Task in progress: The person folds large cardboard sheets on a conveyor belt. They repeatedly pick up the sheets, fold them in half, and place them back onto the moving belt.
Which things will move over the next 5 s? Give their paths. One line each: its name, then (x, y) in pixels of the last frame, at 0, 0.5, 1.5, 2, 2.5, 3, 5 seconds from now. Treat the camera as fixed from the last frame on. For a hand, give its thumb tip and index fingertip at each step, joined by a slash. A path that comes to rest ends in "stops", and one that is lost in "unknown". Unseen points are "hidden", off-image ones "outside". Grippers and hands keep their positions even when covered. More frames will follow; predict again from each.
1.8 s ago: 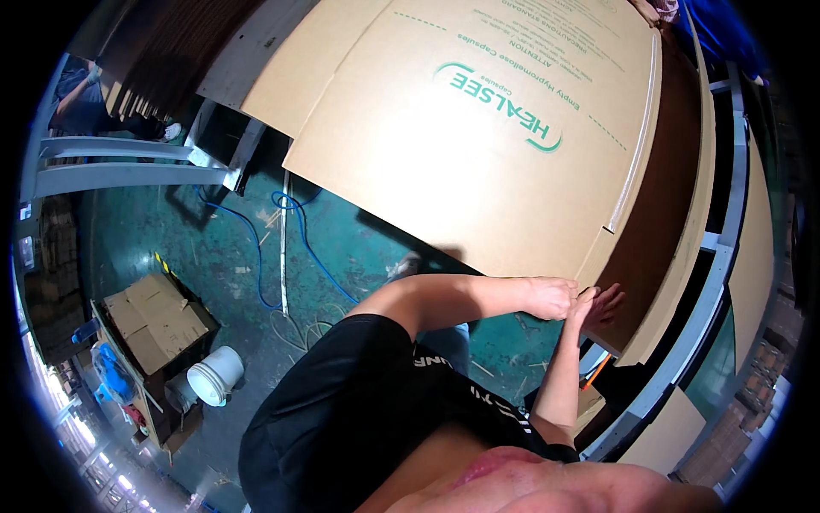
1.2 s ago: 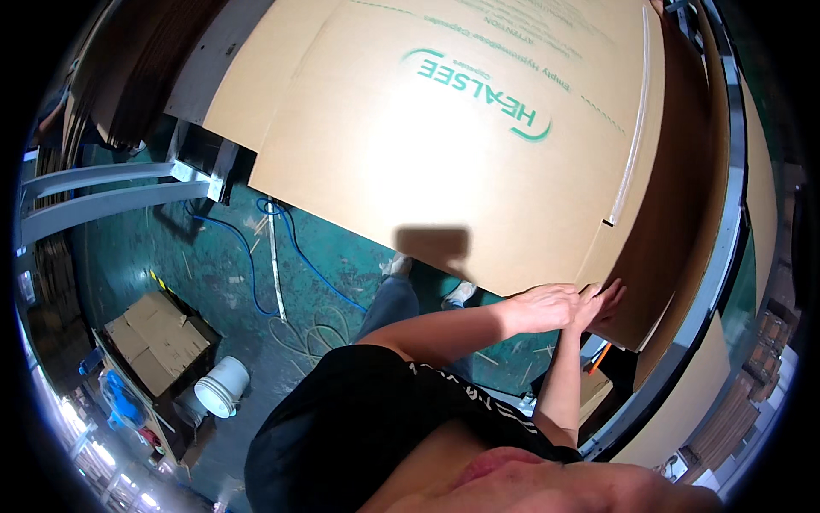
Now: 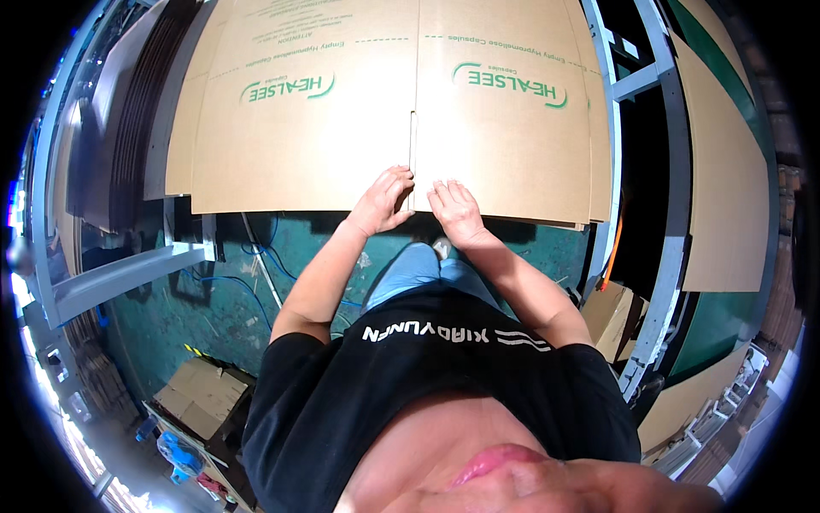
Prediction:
large HEALSEE printed cardboard sheet: (404, 90) (405, 96) (364, 61) (330, 32) (361, 30) (361, 30) hidden
large HEALSEE printed cardboard sheet: (724, 173) (724, 173) (724, 173) (708, 63) (753, 88) (765, 175) (477, 71)
left hand: (410, 211)/(413, 182) (410, 216)/(417, 181) (398, 214)/(373, 202) (455, 193)/(430, 174) (513, 136)/(498, 121) (698, 159)/(696, 161) (411, 207)/(416, 190)
right hand: (441, 208)/(435, 190) (453, 211)/(427, 195) (679, 88)/(691, 81) (677, 58)/(676, 55) (765, 157)/(765, 152) unknown

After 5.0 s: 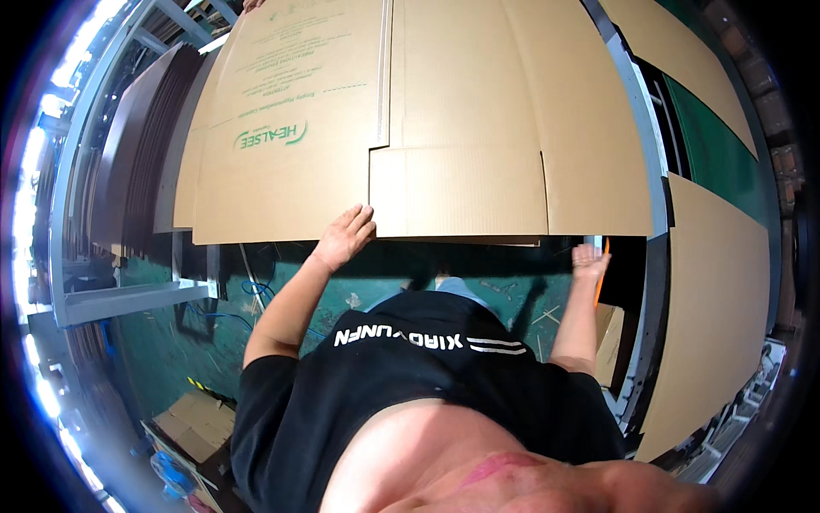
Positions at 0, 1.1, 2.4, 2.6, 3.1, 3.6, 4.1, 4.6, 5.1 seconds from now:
large HEALSEE printed cardboard sheet: (416, 115) (365, 142) (351, 138) (358, 134) (357, 145) (366, 148) (371, 116) (401, 104) (366, 96)
large HEALSEE printed cardboard sheet: hidden (714, 395) (714, 395) (714, 395) (714, 395) (714, 395) (714, 395) (714, 395) (691, 143)
left hand: (366, 240)/(369, 225) (378, 234)/(375, 217) (333, 252)/(351, 239) (332, 253)/(352, 241) (336, 250)/(356, 234) (373, 245)/(376, 207) (375, 244)/(376, 209) (365, 243)/(372, 215) (353, 241)/(343, 222)
right hand: (597, 246)/(588, 243) (410, 225)/(396, 206) (558, 117)/(557, 133) (568, 123)/(583, 145) (560, 129)/(570, 147) (543, 117)/(548, 137) (524, 127)/(541, 137) (515, 139)/(532, 136) (678, 204)/(682, 192)

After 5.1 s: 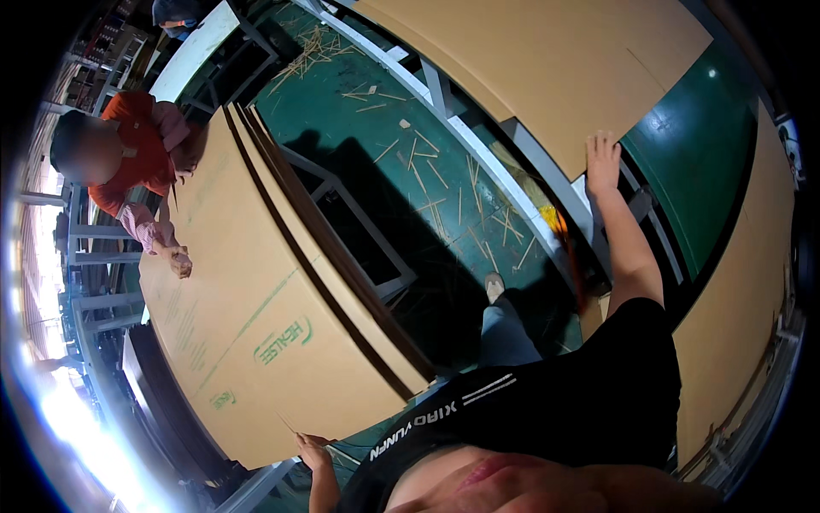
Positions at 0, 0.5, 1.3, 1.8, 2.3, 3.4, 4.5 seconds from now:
large HEALSEE printed cardboard sheet: (551, 58) outside (644, 227) (493, 152) (375, 332) (291, 368) (261, 335)
left hand: (316, 441)/(303, 431) (303, 388)/(292, 377) (519, 272)/(545, 256) (431, 300)/(425, 273) (261, 426)/(268, 415) (341, 439)/(331, 432) (323, 425)/(308, 415)
right hand: (591, 154)/(586, 133) (594, 79)/(587, 68) unknown

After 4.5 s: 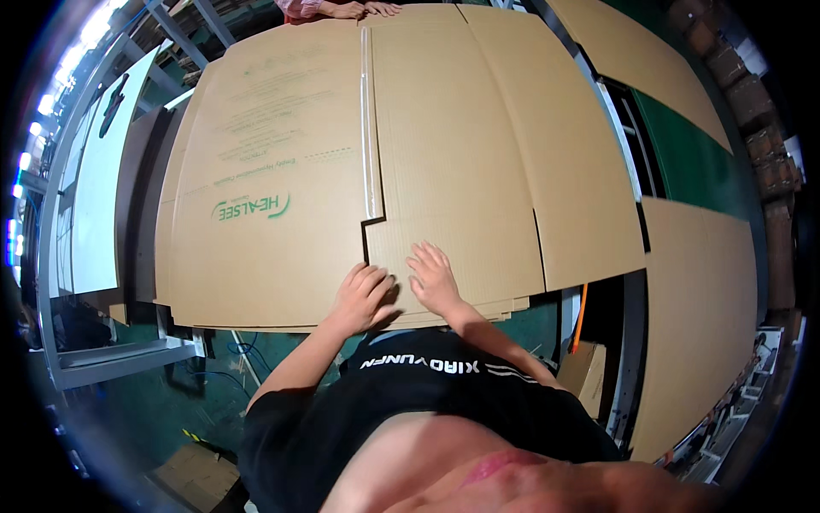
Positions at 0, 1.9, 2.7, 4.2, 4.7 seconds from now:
large HEALSEE printed cardboard sheet: (404, 167) (316, 230) (320, 215) (370, 196) (385, 156)
large HEALSEE printed cardboard sheet: hidden (686, 344) (686, 344) (686, 344) (682, 183)
left hand: (390, 300)/(389, 277) (359, 326)/(354, 296) (345, 327)/(360, 310) (359, 324)/(361, 299) (334, 327)/(331, 299)
right hand: (415, 279)/(414, 257) (514, 193)/(537, 206) (537, 165)/(529, 178) (521, 208)/(535, 200) (655, 271)/(661, 258)

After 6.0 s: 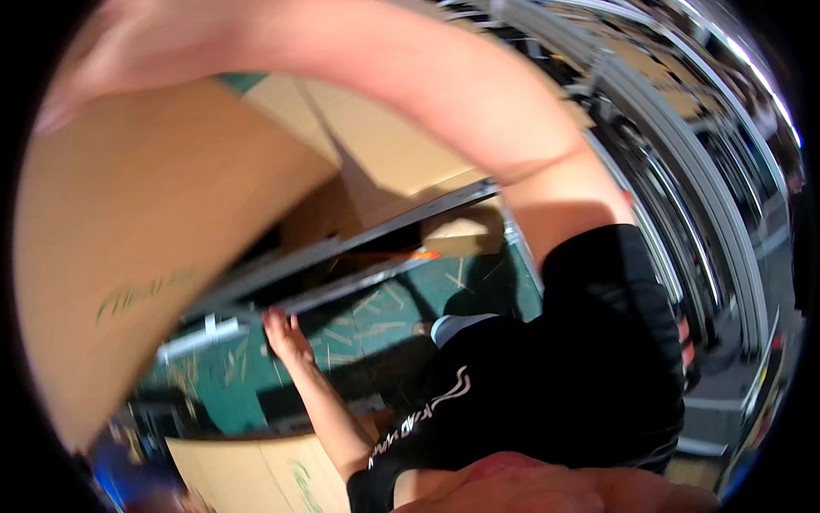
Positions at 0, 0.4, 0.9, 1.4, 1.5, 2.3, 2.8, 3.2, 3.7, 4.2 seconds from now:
large HEALSEE printed cardboard sheet: (141, 231) (242, 190) (215, 287) (295, 510) outside outside outside outside outside outside
left hand: (275, 314)/(271, 305) (291, 329)/(296, 312) (259, 436)/(256, 430) outside outside outside outside (431, 512)/outside outside outside
right hand: (108, 95)/(117, 34) (244, 43)/(269, 25) (312, 219)/(313, 229) (372, 451)/(355, 449) (405, 502)/(394, 503) (352, 306)/(360, 313) (266, 324)/(247, 306) (404, 504)/(396, 509) (290, 410)/(294, 383) (278, 394)/(289, 390)

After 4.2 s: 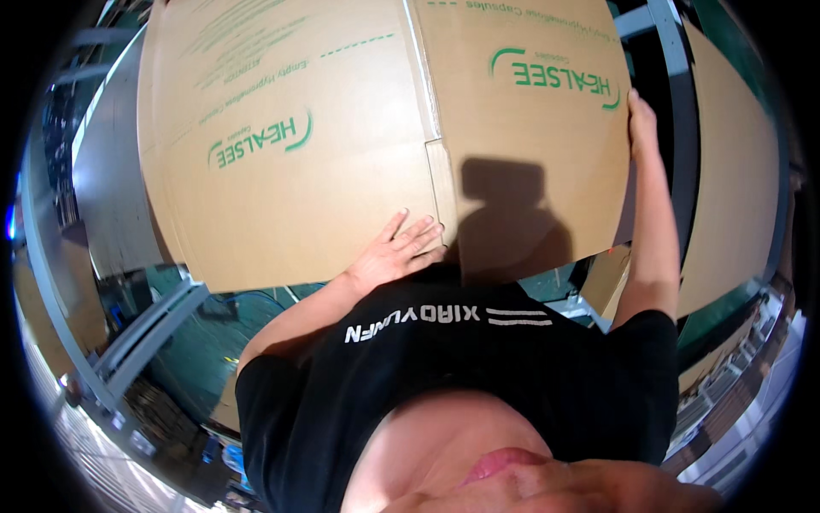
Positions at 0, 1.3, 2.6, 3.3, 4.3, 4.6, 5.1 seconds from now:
large HEALSEE printed cardboard sheet: (391, 135) (401, 130) (385, 99) (421, 94) (429, 30) (406, 25) (529, 79)
large HEALSEE printed cardboard sheet: hidden (733, 327) (733, 327) (733, 327) (733, 327) (734, 83) hidden
left hand: (417, 269)/(439, 248) (444, 266)/(441, 230) (445, 256)/(446, 229) (440, 253)/(444, 227) (386, 266)/(384, 237) (357, 254)/(358, 230) (618, 111)/(640, 98)
right hand: (629, 88)/(618, 94) (618, 57)/(615, 75) (595, 77)/(597, 77) (593, 84)/(604, 83) (704, 158)/(708, 144) (722, 130)/(723, 119) unknown

